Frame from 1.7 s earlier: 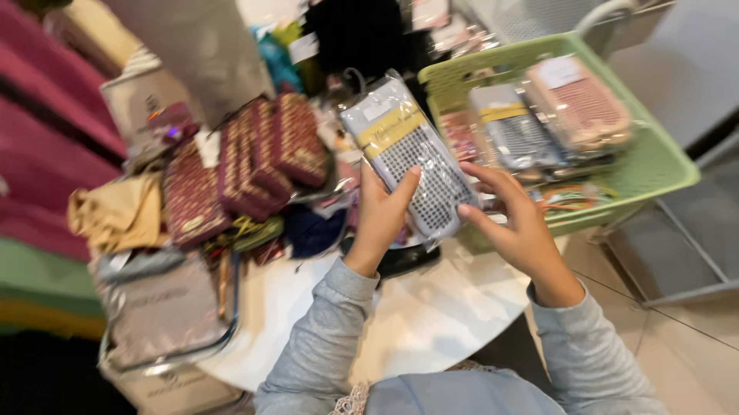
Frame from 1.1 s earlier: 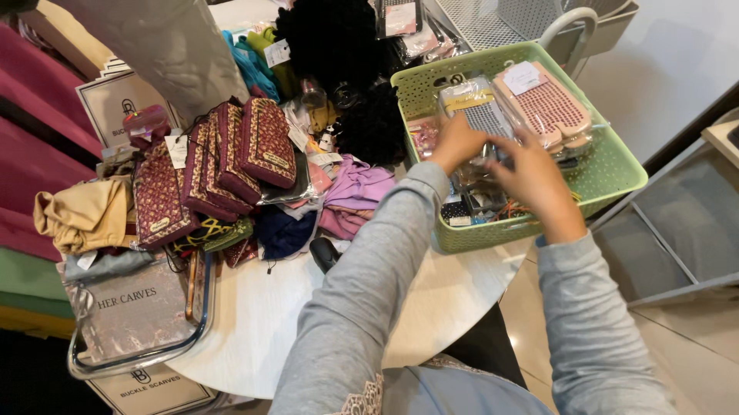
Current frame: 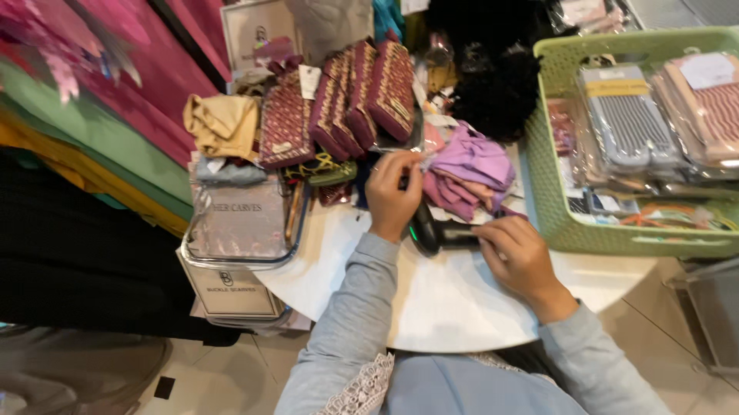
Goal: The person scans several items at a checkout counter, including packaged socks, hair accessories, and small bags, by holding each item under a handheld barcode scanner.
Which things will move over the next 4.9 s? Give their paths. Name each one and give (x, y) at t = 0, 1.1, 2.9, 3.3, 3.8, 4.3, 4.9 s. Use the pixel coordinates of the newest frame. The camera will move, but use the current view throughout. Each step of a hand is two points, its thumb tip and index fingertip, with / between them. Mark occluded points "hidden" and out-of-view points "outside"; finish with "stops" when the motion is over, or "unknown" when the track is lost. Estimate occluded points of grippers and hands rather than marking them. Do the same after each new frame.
fluffy black scrunchie: (494, 92) (494, 92) (489, 134) (489, 138) (487, 136) (471, 108) (444, 116)
left hand: (412, 163)/(420, 159) (427, 167)/(436, 164) (450, 154)/(456, 154) (449, 164)/(450, 160) (470, 187)/(493, 131) (431, 129)/(435, 106) (408, 107)/(418, 95)
right hand: (482, 235)/(477, 233) (491, 231)/(483, 226) (533, 350)/(520, 352) (614, 374)/(595, 369) unknown

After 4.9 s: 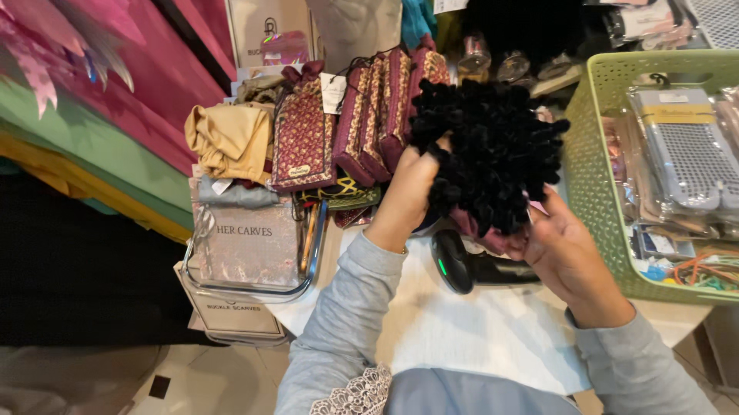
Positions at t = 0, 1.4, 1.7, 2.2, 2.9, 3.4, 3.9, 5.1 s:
fluffy black scrunchie: (491, 150) (490, 149) (481, 150) (475, 152) (454, 139) (456, 140) (456, 139) (477, 133)
black handheld barcode scanner: (476, 267) (476, 267) (476, 267) (469, 264) (558, 271) (571, 269) (569, 270) (468, 269)
left hand: (452, 140)/(461, 124) (471, 180)/(479, 167) (464, 179)/(466, 165) (461, 171)/(458, 161) (440, 164)/(436, 158) (442, 170)/(437, 161) (442, 171)/(439, 161) (460, 154)/(448, 148)
right hand: (536, 227)/(524, 182) (494, 210)/(516, 179) (491, 233)/(504, 194) (485, 293)/(471, 249) (548, 302)/(549, 303) (556, 297)/(553, 307) (556, 300)/(557, 309) (475, 290)/(471, 247)

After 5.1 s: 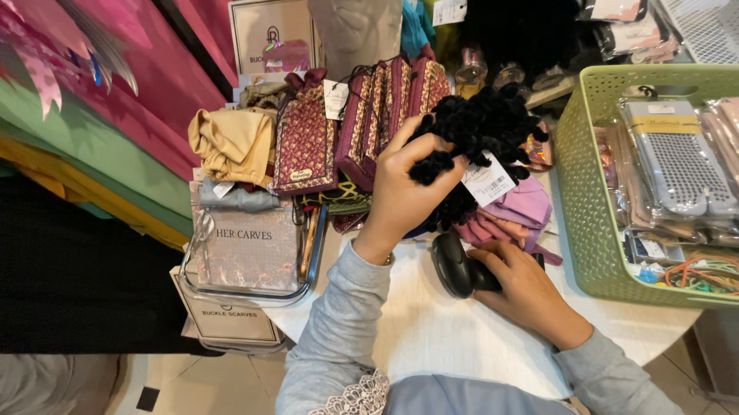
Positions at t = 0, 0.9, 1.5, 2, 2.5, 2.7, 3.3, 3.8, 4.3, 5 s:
fluffy black scrunchie: (479, 136) outside outside outside outside (723, 245) outside stops
black handheld barcode scanner: (468, 271) (521, 269) (521, 269) (521, 269) (521, 269) (521, 269) (521, 269) (521, 269) (521, 269) (481, 280)
pink pouch with yellow and purple beads: (536, 148) (536, 148) (536, 148) (536, 148) (536, 148) (536, 148) (536, 148) (530, 145) (541, 149) (469, 170)
left hand: (462, 156)/(451, 150) (699, 208)/(693, 171) outside (720, 274)/(731, 252) (708, 268)/(693, 258) (710, 268)/(696, 259) (507, 154)/(517, 139) (518, 141)/(526, 124) (526, 149)/(531, 138) (454, 178)/(445, 150)
right hand: (474, 293)/(470, 250) (734, 233)/outside outside outside unknown

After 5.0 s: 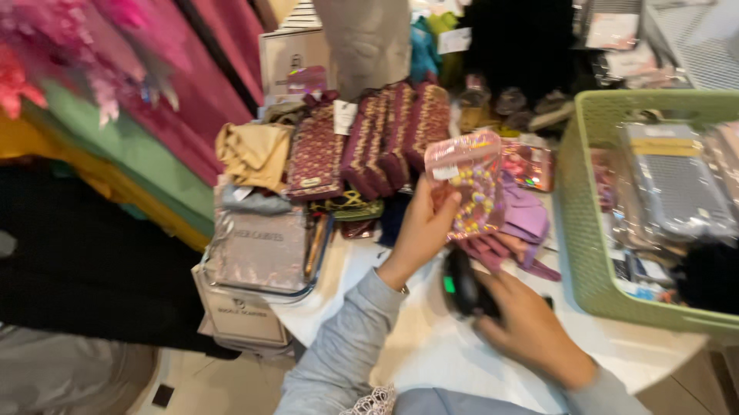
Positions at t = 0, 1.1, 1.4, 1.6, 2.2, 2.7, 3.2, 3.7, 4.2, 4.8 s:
black handheld barcode scanner: (473, 288) (509, 265) (513, 265) (518, 266) (463, 298) (469, 294) (513, 294) stops
pink pouch with yellow and purple beads: (466, 184) (455, 198) (453, 197) (453, 198) (453, 196) (452, 197) (588, 252) (660, 140) (614, 156) (607, 166)
left hand: (457, 193)/(450, 168) (437, 222)/(423, 186) (434, 221)/(420, 185) (435, 221)/(420, 185) (434, 220)/(418, 186) (437, 220)/(414, 187) (553, 269)/(541, 223) (648, 312)/(638, 277) (626, 309)/(637, 276) (530, 165)/(532, 158)
right hand: (481, 320)/(474, 273) (513, 294)/(507, 268) (513, 295)/(508, 265) (514, 296)/(508, 270) (476, 324)/(467, 281) (482, 332)/(474, 277) (620, 282)/(669, 196) (670, 144)/(672, 110) (631, 156)/(628, 132) (625, 151)/(620, 140)

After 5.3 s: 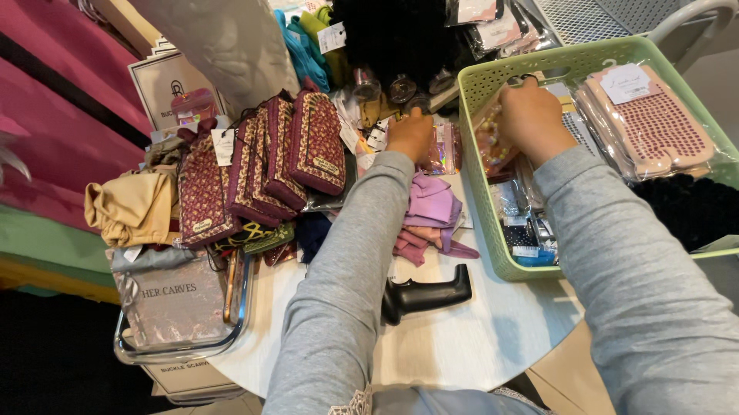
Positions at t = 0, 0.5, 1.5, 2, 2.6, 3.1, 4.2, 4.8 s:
black handheld barcode scanner: (420, 296) (420, 296) (444, 295) (448, 262) (414, 285) (417, 275) stops
pink pouch with bright pink beads: (439, 145) (443, 144) (356, 212) (364, 215) (353, 209) (399, 198) (497, 106) (498, 113)
left hand: (428, 166)/(430, 126) (420, 146)/(432, 136) (327, 215)/(328, 200) (338, 228)/(339, 211) (326, 226)/(322, 202) (364, 209)/(360, 182) (520, 151)/(487, 92) (526, 160)/(507, 108)
right hand: (511, 130)/(508, 110) (446, 157)/(443, 136) (443, 335)/(437, 304) (421, 297)/(419, 285) (410, 321)/(399, 279) (413, 291)/(406, 261) (501, 112)/(520, 110) (514, 116)/(520, 113)

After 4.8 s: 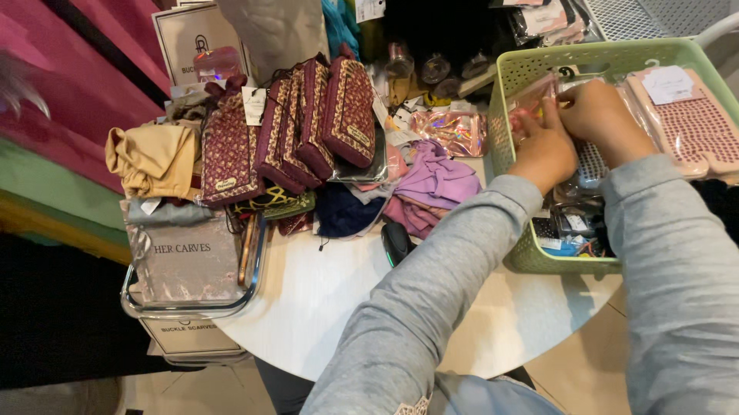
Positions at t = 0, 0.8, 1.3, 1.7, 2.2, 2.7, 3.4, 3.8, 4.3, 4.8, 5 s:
black handheld barcode scanner: (397, 242) (397, 242) (397, 242) (397, 242) (397, 242) (397, 242) (416, 255) (411, 250) (414, 251) (426, 254) (389, 276)
pink pouch with white pearl beads: (448, 130) (455, 126) (459, 133) (471, 125) (403, 166) (375, 203) (356, 196) (360, 196) (357, 196) (353, 196) (345, 195)
left hand: (556, 154)/(542, 100) (462, 145)/(462, 140) (479, 151)/(477, 157) (472, 125)/(477, 116) (385, 185)/(355, 158) (373, 210)/(354, 183) (359, 216)/(346, 187) (361, 217)/(350, 189) (359, 217)/(348, 191) (355, 217)/(344, 188) (350, 218)/(334, 188)
right hand: (551, 107)/(556, 106) (458, 250)/(461, 239) (457, 251)/(466, 240) (456, 227)/(469, 186) (417, 197)/(430, 182) (415, 270)/(411, 248) (454, 282)/(457, 281) (454, 275)/(443, 261) (456, 277)/(446, 262) (460, 285)/(451, 270) (435, 301)/(433, 266)

